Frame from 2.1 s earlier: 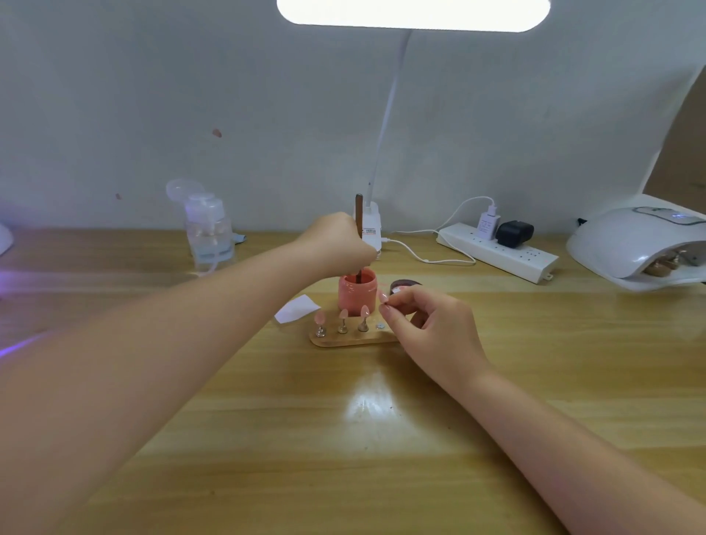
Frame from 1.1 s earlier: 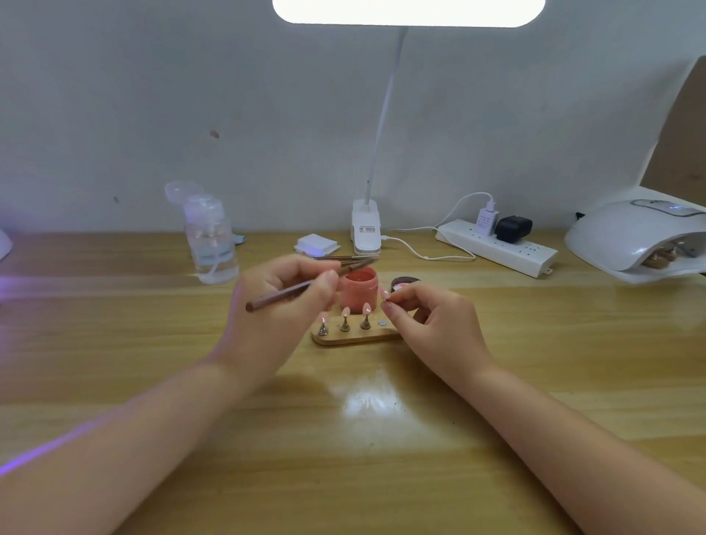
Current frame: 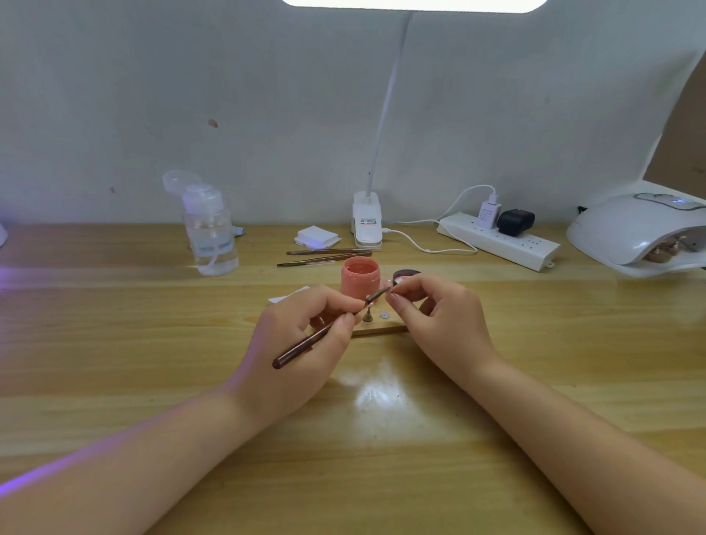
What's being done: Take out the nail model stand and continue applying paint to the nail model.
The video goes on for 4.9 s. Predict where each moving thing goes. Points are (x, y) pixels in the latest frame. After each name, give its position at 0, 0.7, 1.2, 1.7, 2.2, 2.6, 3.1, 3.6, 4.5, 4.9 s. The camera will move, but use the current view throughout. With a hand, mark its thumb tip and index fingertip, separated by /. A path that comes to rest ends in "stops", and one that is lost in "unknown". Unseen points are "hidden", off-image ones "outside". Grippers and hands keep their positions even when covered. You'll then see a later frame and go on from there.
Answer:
brown nail brush: (333, 327) (335, 321) (323, 322) (333, 318) (328, 320) (312, 318) (310, 308) (307, 306) (317, 300) (322, 217)
nail tip on metal peg: (389, 290) (391, 288) (391, 287) (390, 288) (389, 289) (391, 293) (386, 307) (372, 309) stops
nail tip on metal peg: hidden hidden hidden hidden hidden hidden hidden (408, 307) (389, 309) (396, 296)
left hand: (351, 315)/(365, 308) (352, 313)/(372, 302) (345, 307)/(360, 301) (349, 308)/(365, 298) (348, 306)/(360, 300) (329, 302)/(344, 296) (325, 294)/(340, 282) (324, 293)/(338, 283) (337, 288)/(338, 266) (332, 217)/(332, 231)
right hand: (390, 296)/(389, 295) (390, 295)/(388, 292) (391, 294)/(390, 293) (390, 295)/(390, 293) (390, 295)/(392, 293) (390, 299)/(390, 301) (387, 308)/(387, 310) (410, 320)/(424, 311) (388, 306)/(387, 311) (397, 302)/(397, 304)

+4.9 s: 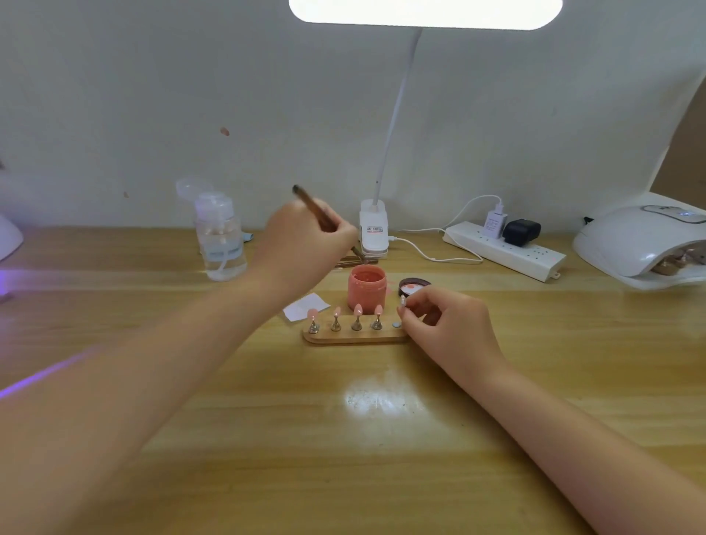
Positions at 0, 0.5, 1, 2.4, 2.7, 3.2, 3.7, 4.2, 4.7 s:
brown nail brush: (331, 226) (365, 239) (310, 234) (304, 246) (339, 311) (349, 332) (339, 336) (338, 326) (344, 327)
left hand: (341, 226)/(341, 240) (368, 248)/(361, 251) (319, 239)/(323, 242) (320, 239)/(326, 235) (356, 299)/(378, 285) (360, 321)/(386, 309) (356, 319)/(377, 315) (355, 311)/(373, 304) (355, 313)/(378, 305)

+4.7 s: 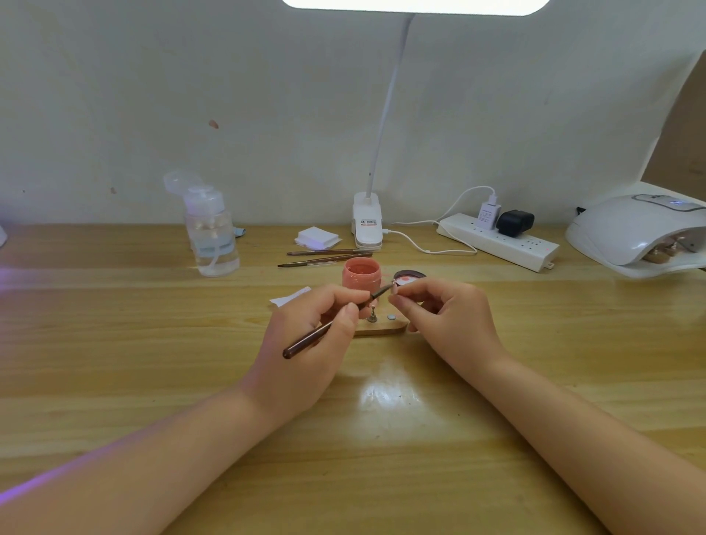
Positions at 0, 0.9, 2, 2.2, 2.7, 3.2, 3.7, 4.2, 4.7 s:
brown nail brush: (339, 320) (333, 329) (337, 321) (330, 319) (337, 315) (330, 323) (335, 302) (351, 319) (345, 327)
left hand: (350, 305)/(373, 297) (349, 313)/(372, 308) (349, 308)/(373, 298) (342, 303)/(366, 296) (351, 305)/(374, 291) (345, 309)/(367, 302) (362, 296)/(374, 269) (367, 317)/(385, 288) (360, 315)/(380, 304)

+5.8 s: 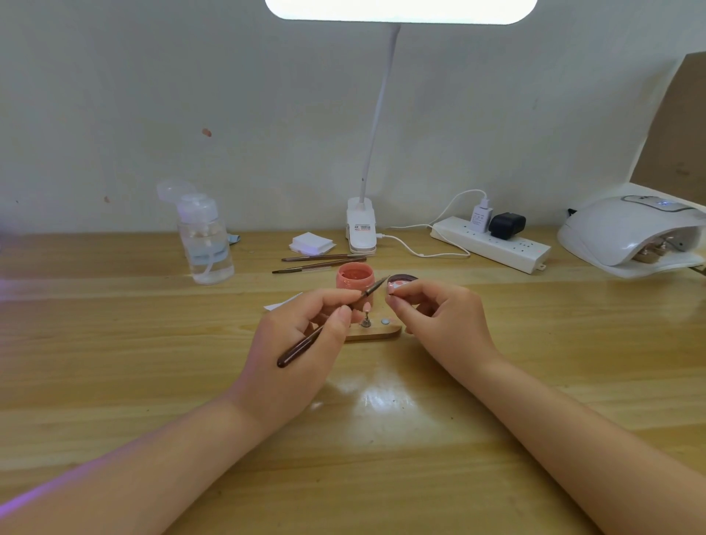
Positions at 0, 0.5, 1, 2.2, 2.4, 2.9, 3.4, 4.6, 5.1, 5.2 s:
brown nail brush: (332, 321) (326, 334) (327, 320) (321, 334) (329, 324) (323, 330) (338, 326) (333, 327) stops
left hand: (344, 313)/(365, 299) (342, 316)/(362, 314) (338, 305)/(359, 295) (330, 317)/(356, 316) (340, 312)/(362, 304) (332, 316)/(355, 308) (351, 318)/(372, 304) (341, 314)/(361, 308) stops

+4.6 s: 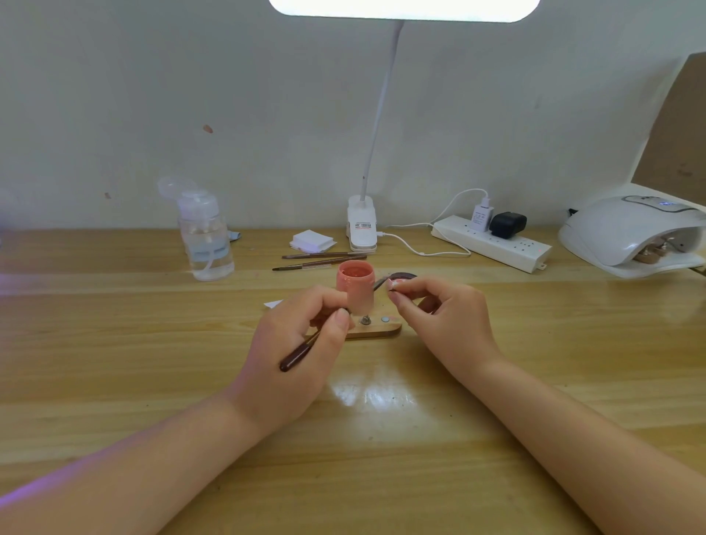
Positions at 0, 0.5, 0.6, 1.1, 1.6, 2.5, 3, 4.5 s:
brown nail brush: (333, 323) (334, 325) (331, 328) (337, 321) (331, 321) (335, 326) (313, 302) (292, 288)
nail tip on metal peg: (390, 287) (392, 287) (391, 287) (391, 288) (392, 287) (395, 286) (394, 290) (404, 318)
left hand: (341, 310)/(361, 305) (344, 311)/(364, 306) (339, 311)/(361, 305) (347, 309)/(366, 301) (340, 308)/(361, 300) (343, 313)/(365, 305) (315, 290)/(337, 283) (299, 281)/(310, 263)
right hand: (394, 296)/(390, 291) (393, 295)/(391, 291) (392, 296)/(390, 293) (392, 297)/(390, 292) (392, 298)/(388, 293) (396, 294)/(395, 293) (393, 298)/(395, 302) (391, 346)/(406, 315)

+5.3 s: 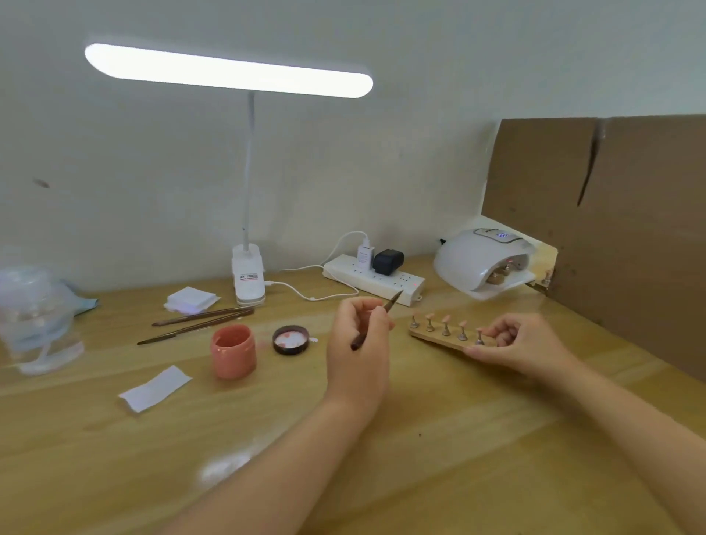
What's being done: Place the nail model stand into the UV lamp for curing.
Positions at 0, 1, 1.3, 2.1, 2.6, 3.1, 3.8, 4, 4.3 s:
brown nail brush: (376, 320) (408, 313) (411, 313) (413, 315) (418, 315) (415, 314) stops
wooden nail model stand: (449, 339) (452, 325) (452, 325) (452, 325) (452, 325) (452, 325) (452, 327) (453, 325) (494, 311)
nail tip on metal peg: (462, 330) (466, 319) (466, 319) (466, 319) (466, 319) (466, 319) (467, 320) (468, 320) (507, 305)
nail tip on metal peg: (480, 336) (482, 325) (482, 325) (482, 325) (482, 325) (482, 325) (483, 326) (483, 326) (525, 312)
wooden nail model stand: (498, 277) (502, 276) (501, 279) (532, 297) (531, 284) (543, 276) stops
left hand: (381, 310)/(388, 308) (411, 298)/(418, 296) (415, 300)/(420, 297) (415, 302)/(424, 300) (423, 302)/(428, 300) (421, 302)/(426, 300) (414, 297)/(420, 299) stops
right hand: (465, 354)/(485, 343) (490, 280)/(496, 281) (493, 288)/(514, 300) (523, 311)/(552, 331) (517, 290)/(538, 303) (528, 293)/(529, 296) (485, 354)/(478, 331) (477, 347)/(476, 333) (514, 331)/(520, 319)

